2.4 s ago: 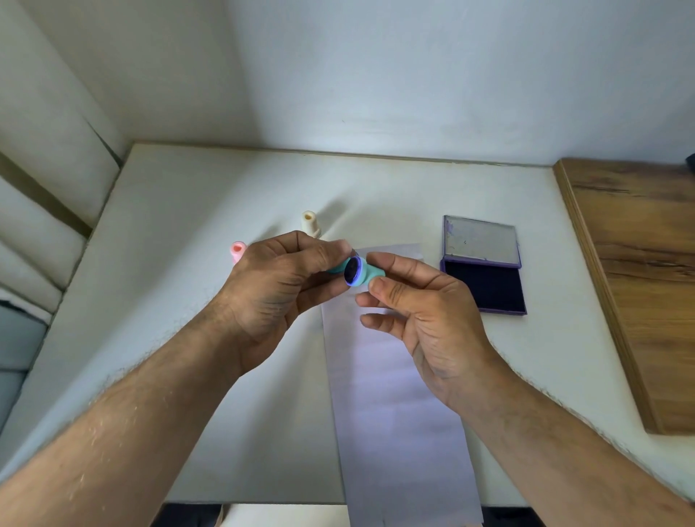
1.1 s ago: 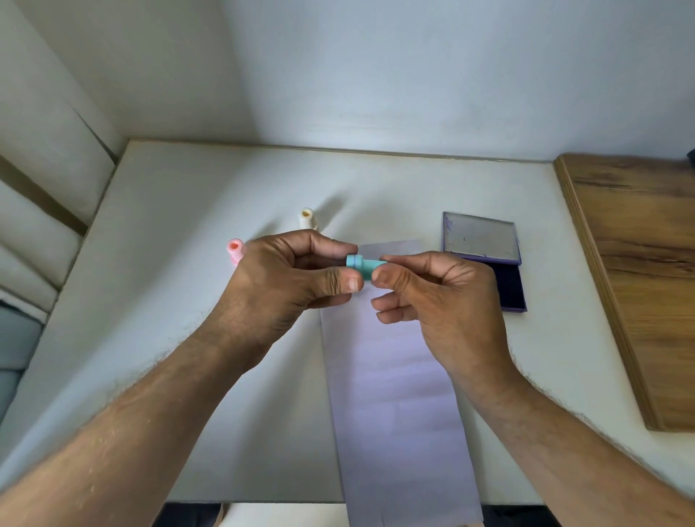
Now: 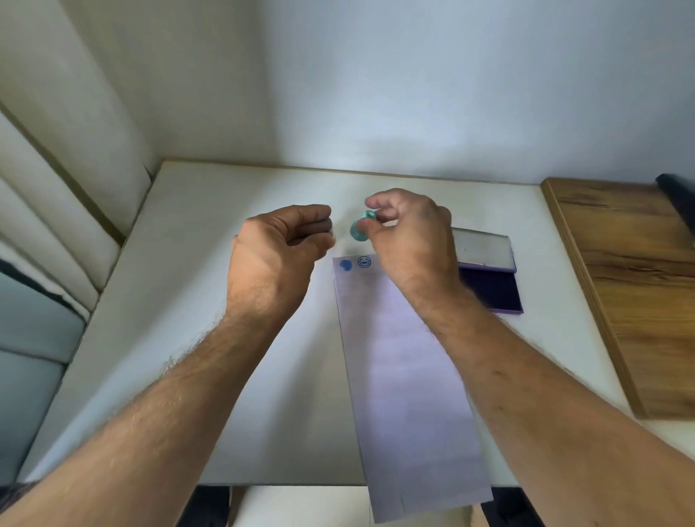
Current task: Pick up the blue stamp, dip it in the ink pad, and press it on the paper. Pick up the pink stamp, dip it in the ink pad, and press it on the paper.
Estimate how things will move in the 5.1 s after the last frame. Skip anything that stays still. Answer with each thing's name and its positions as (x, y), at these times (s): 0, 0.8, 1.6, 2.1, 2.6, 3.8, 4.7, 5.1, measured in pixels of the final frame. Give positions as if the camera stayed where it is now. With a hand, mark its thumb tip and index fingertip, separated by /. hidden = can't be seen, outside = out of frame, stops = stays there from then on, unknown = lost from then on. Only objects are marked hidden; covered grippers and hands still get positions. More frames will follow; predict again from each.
pink stamp: (265, 257) (265, 257) (345, 256) (377, 270) (377, 252) (379, 261) (376, 265) (383, 271)
pink stamp cap: hidden hidden hidden (368, 266) (367, 250) (322, 262) (310, 283) (309, 287)
left hand: (327, 238)/(328, 210) (248, 216)/(247, 189) (356, 261)/(345, 234) (371, 286)/(377, 253) (368, 269)/(371, 232) (329, 263)/(318, 255) (316, 285)/(320, 270) (314, 286)/(318, 271)
right hand: (366, 218)/(368, 202) (281, 274)/(263, 228) (355, 253)/(352, 252) (385, 265)/(366, 276) (388, 248)/(375, 247) (391, 261)/(383, 261) (384, 279)/(374, 254) (392, 290)/(382, 260)

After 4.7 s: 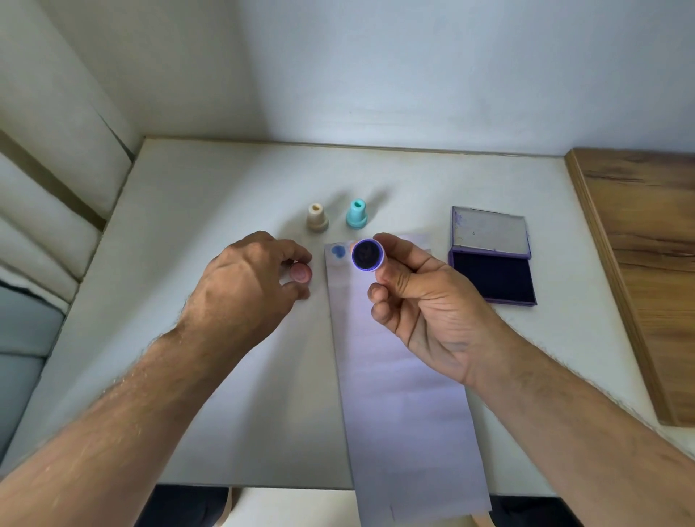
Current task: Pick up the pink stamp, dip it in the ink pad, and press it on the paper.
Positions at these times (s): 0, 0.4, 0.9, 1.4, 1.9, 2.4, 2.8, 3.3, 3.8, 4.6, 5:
pink stamp: (367, 255) (374, 263) (420, 249) (489, 271) (492, 275) (488, 274) (488, 274) (494, 272) (424, 224) (394, 237) (384, 247)
left hand: (306, 275)/(311, 258) (304, 276)/(309, 259) (328, 270)/(330, 237) (400, 278)/(388, 250) (397, 276)/(382, 247) (377, 256)/(378, 256) (343, 258)/(364, 243) (360, 264)/(355, 239) (374, 272)/(361, 226) (384, 310)/(371, 278) (386, 316)/(371, 289)
right hand: (374, 273)/(364, 244) (382, 286)/(371, 251) (436, 249)/(430, 241) (505, 263)/(504, 265) (491, 266)/(500, 258) (490, 267)/(500, 265) (501, 267)/(499, 270) (492, 273)/(502, 269) (426, 225)/(409, 230) (396, 226)/(404, 209) (381, 238)/(388, 220)

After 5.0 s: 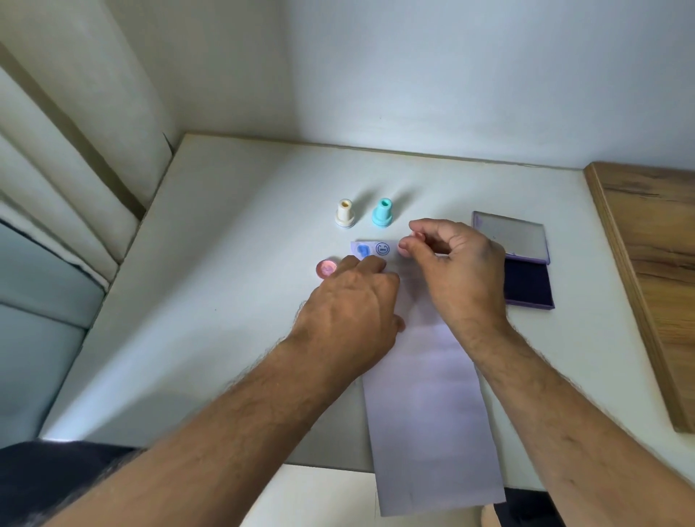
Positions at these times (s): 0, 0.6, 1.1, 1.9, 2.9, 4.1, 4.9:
pink stamp cap: (327, 268) (327, 268) (327, 268) (327, 268) hidden (378, 231) (385, 239)
left hand: (407, 310)/(393, 286) (407, 309)/(392, 288) (407, 310)/(392, 289) (400, 313)/(388, 281) (337, 256)/(331, 220) (385, 213)/(387, 222) (381, 240)/(389, 230)
right hand: (405, 237)/(412, 221) (398, 231)/(408, 214) (397, 238)/(406, 222) (422, 249)/(425, 253) (418, 252)/(412, 247) (401, 248)/(401, 227) (406, 245)/(414, 219)

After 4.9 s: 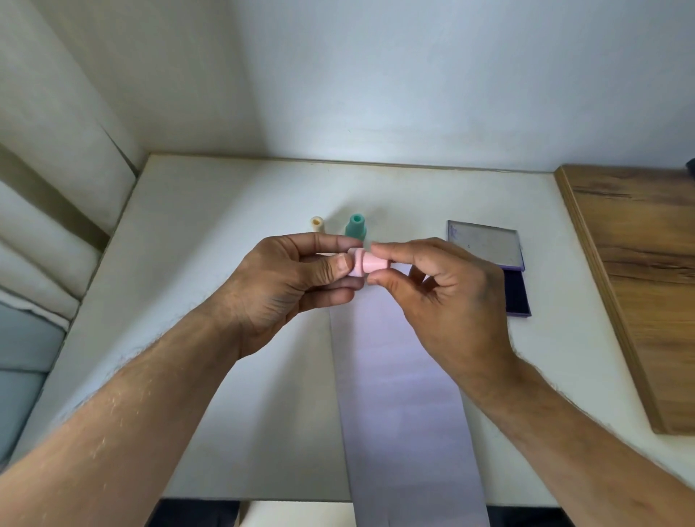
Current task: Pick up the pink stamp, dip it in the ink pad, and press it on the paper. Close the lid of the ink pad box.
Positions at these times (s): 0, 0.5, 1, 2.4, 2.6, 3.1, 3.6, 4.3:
pink stamp: (371, 262) (372, 257) (395, 229) hidden hidden hidden hidden hidden
left hand: (349, 263)/(359, 251) (357, 268)/(360, 241) (355, 264)/(348, 225) (443, 269)/(458, 249) (461, 230)/(471, 213) (460, 240)/(449, 216) (451, 238)/(442, 211) (456, 238)/(446, 209)
right hand: (376, 267)/(382, 240) (383, 257)/(372, 261) (398, 224)/(405, 210) (471, 314)/(506, 263) (455, 316)/(515, 258) (452, 306)/(524, 256) (455, 307)/(515, 261) (458, 303)/(521, 259)

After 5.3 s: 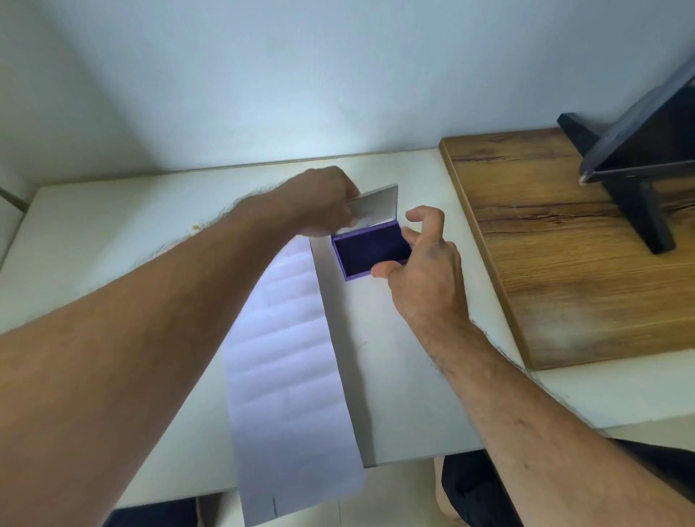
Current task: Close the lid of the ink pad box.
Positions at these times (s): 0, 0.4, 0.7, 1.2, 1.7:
purple ink pad box with hinged lid: (370, 231) (383, 246) stops
left hand: (350, 217)/(340, 219) (367, 280)/(375, 219) (368, 274)/(362, 242) (362, 257)/(358, 244) (351, 253)/(350, 251)
right hand: (380, 272)/(411, 217) (374, 265)/(395, 227) (379, 266)/(389, 209) (386, 258)/(384, 251) (389, 257)/(390, 251)

